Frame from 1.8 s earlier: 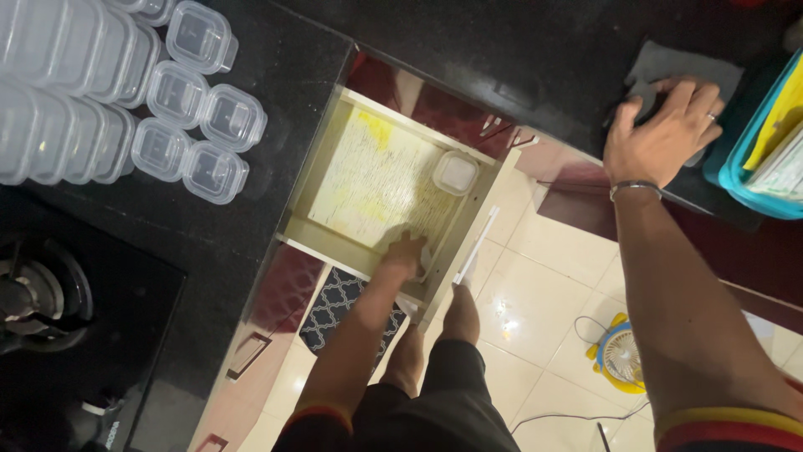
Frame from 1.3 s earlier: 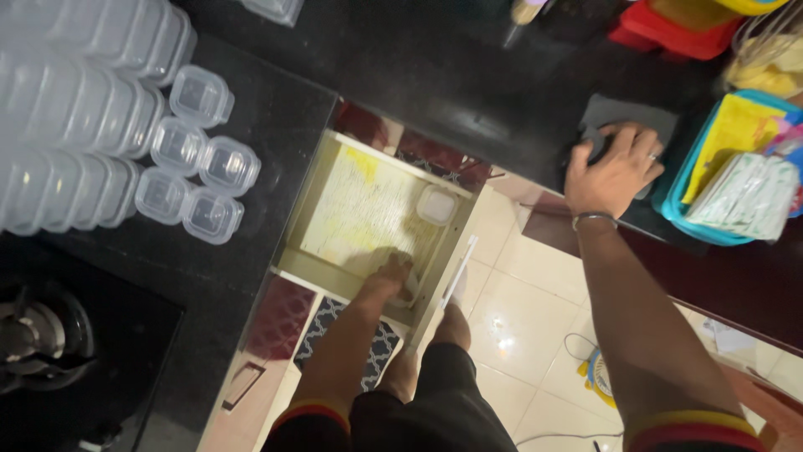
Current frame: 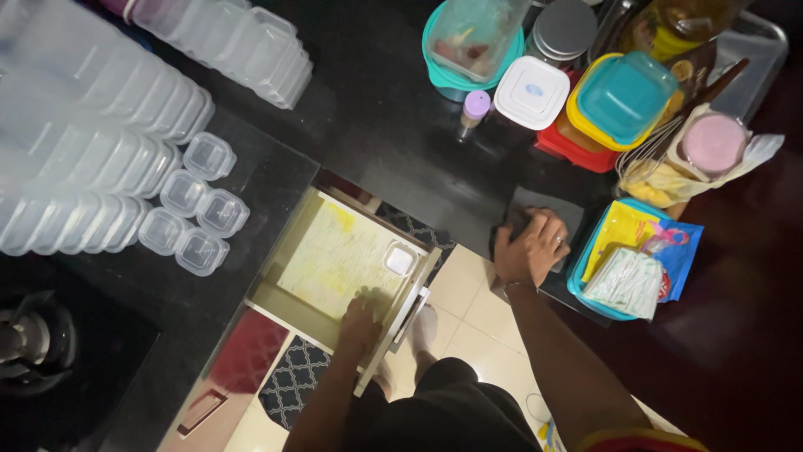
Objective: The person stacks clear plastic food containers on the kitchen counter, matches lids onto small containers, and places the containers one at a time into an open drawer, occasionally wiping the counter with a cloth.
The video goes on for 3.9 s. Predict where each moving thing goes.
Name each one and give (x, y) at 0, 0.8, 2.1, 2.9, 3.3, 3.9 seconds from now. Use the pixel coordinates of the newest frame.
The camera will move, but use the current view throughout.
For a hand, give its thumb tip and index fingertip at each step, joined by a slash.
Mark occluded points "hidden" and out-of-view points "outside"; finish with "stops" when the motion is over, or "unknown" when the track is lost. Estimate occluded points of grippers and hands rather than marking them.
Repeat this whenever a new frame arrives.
dark grey cloth: (542, 220) (538, 228) (362, 60) (443, 274) (382, 356) (372, 394)
small clear plastic container: (370, 321) (349, 318) stops
left hand: (379, 318)/(375, 291) (339, 320)/(336, 299) (296, 210)/(299, 192) (277, 227)/(284, 220) (280, 317)/(288, 314) (288, 371)/(297, 356)
right hand: (506, 226)/(529, 208) (491, 226)/(521, 197) (331, 70)/(341, 38) (422, 270)/(433, 252) (395, 338)/(391, 331) (374, 372)/(369, 359)

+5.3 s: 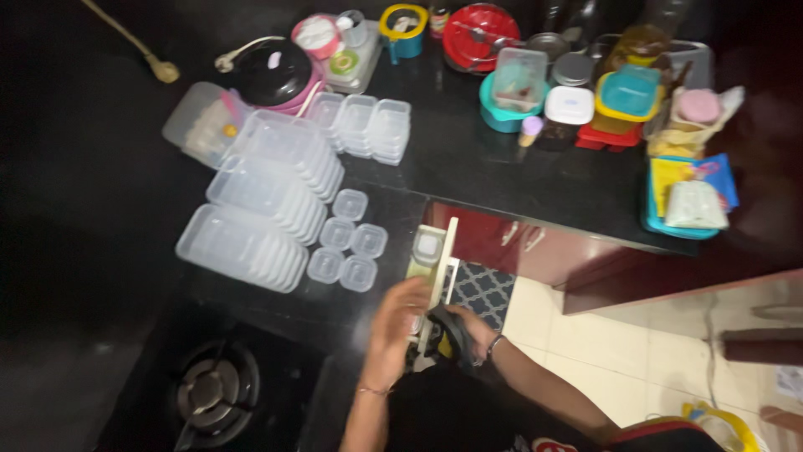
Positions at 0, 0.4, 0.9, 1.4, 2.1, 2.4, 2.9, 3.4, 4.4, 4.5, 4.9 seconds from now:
dark grey cloth: (452, 334) (426, 323) (424, 331) (545, 325) (666, 371) (656, 358) (574, 312) (508, 274) (499, 229) (500, 243) (595, 146)
cream kitchen drawer: (429, 279) (424, 275) (409, 295) (410, 270) stops
left hand: (415, 311)/(423, 281) (389, 424)/(478, 340) (475, 390)/(540, 318) (565, 287)/(560, 260) (608, 341)/(599, 331) (600, 336)/(593, 327) (533, 291)/(526, 283) (445, 239)/(440, 240) (490, 268)/(500, 256) (480, 256)/(490, 246) (398, 219)/(401, 210)
right hand: (447, 305)/(434, 317) (424, 297)/(416, 314) (410, 309)/(409, 306) (544, 288)/(522, 291) (638, 349)/(613, 326) (642, 336)/(620, 324) (596, 354)/(595, 353) (547, 316)/(545, 314) (497, 265)/(495, 253) (509, 262)/(509, 251) (593, 194)/(597, 181)

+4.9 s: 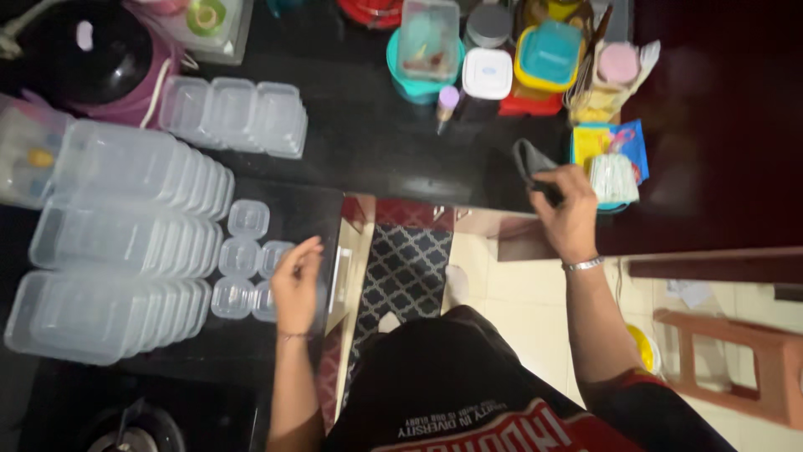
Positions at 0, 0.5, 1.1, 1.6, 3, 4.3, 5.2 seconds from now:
dark grey cloth: (537, 171) (507, 153) (509, 158) (509, 149) (512, 172) stops
small clear square container: (276, 259) (276, 259) (276, 259) (276, 259) (276, 259) (293, 264) (317, 297)
small clear square lid: (276, 256) (276, 256) (276, 256) (276, 256) (276, 256) (290, 262) (312, 294)
left hand: (313, 258)/(315, 243) (287, 245)/(288, 235) (326, 244)/(324, 234) (288, 323)/(286, 314) outside/(189, 436) (272, 295)/(275, 286) (334, 296)/(298, 267)
right hand: (533, 197)/(537, 183) (519, 136)/(523, 117) (482, 160)/(488, 123) (504, 166)/(510, 131) (383, 288)/(374, 283) (300, 258)/(301, 248) (354, 297)/(335, 273)

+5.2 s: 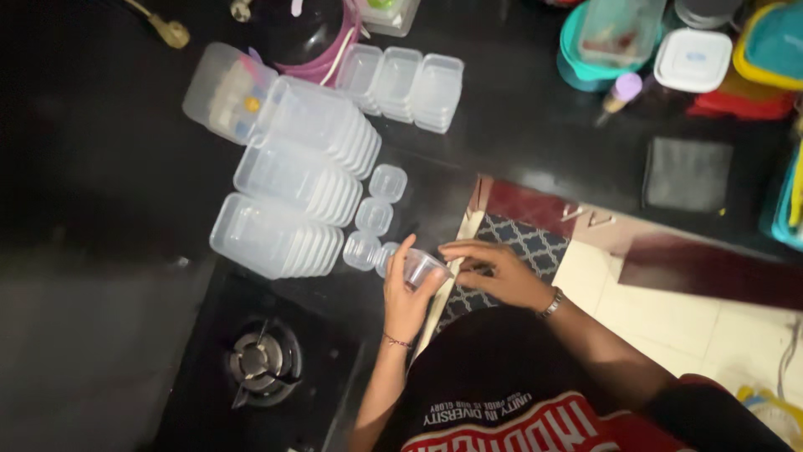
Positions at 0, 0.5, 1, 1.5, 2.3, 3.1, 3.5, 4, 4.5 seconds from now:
small clear square container: (424, 270) (401, 381) (374, 404) (468, 376) outside (691, 242) (542, 125) (509, 131) (509, 131)
small clear square lid: (420, 266) (397, 379) (371, 403) (446, 399) (725, 421) (535, 315) (535, 239) (494, 234) (530, 232)
left hand: (440, 274)/(411, 237) (410, 380)/(395, 341) (379, 402)/(371, 365) (440, 405)/(447, 357) (730, 405)/(731, 370) (537, 306)/(517, 296) (550, 238)/(532, 227) (485, 216)/(495, 224) (529, 220)/(526, 214)
right hand: (461, 279)/(446, 251) (418, 401)/(408, 374) (391, 422)/(377, 402) (493, 372)/(478, 361) outside (706, 244)/(674, 224) (533, 147)/(550, 126) (520, 150)/(526, 137) (526, 240)/(541, 228)

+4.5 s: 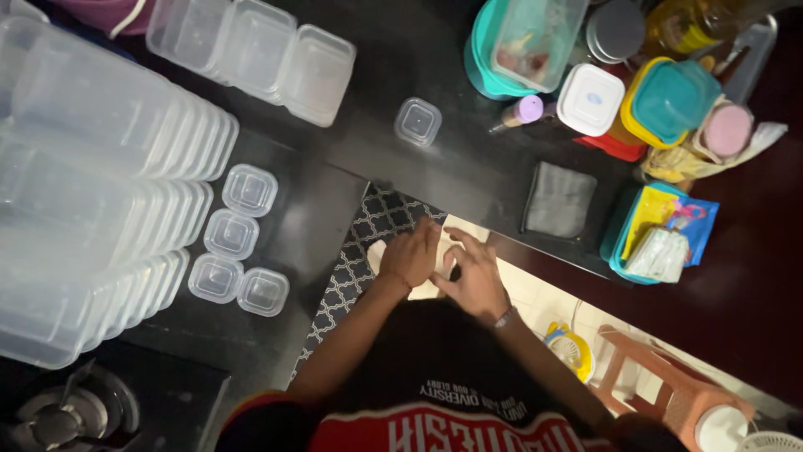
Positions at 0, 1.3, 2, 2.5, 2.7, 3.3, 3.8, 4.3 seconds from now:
dark grey cloth: (560, 201) (560, 201) (583, 221) (579, 239) (584, 229) (591, 219) stops
small clear square lid: (433, 251) (471, 164) stops
left hand: (434, 240)/(431, 230) (270, 278)/(292, 254) (401, 223)/(409, 215) (367, 200)/(378, 189) (373, 185)/(384, 173) (386, 146)/(388, 134) (372, 196)/(375, 185) (370, 270)/(364, 254)
right hand: (432, 278)/(448, 268) (515, 200)/(530, 184) (550, 208)/(606, 183) (560, 239)/(586, 210) (567, 221)/(596, 191) (586, 220)/(591, 206) (527, 209)/(547, 187) (517, 212)/(528, 203)

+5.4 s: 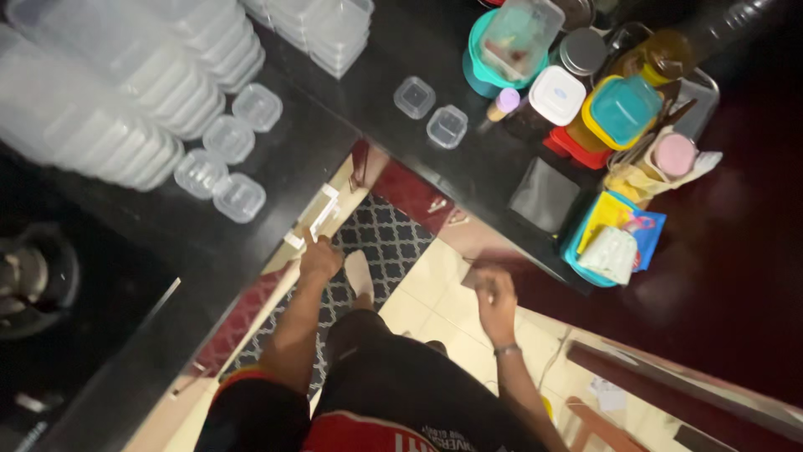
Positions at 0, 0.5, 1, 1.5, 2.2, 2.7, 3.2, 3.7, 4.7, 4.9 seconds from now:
cream kitchen drawer: (316, 216) (329, 235) (360, 259) (336, 251) (344, 241) stops
small clear square lid: (447, 127) (447, 127) (447, 127) (447, 127) (447, 127) (447, 127) (447, 127) (434, 118) (334, 248) (345, 237)
left hand: (336, 249)/(325, 242) (386, 295)/(379, 279) (391, 326)/(379, 308) (379, 326)/(376, 314) (173, 303)/(185, 285) (88, 323)/(108, 303) (158, 273)/(168, 259) (274, 269)/(279, 256) (360, 259)/(334, 226) (369, 246)/(347, 215)
right hand: (480, 284)/(480, 275) (533, 388)/(529, 375) (520, 396)/(515, 387) (482, 404)/(481, 393) (397, 343)/(400, 335) (395, 281)/(401, 264) (420, 211)/(433, 199) (446, 110)/(468, 95) (394, 224)/(405, 190) (502, 177)/(520, 162)

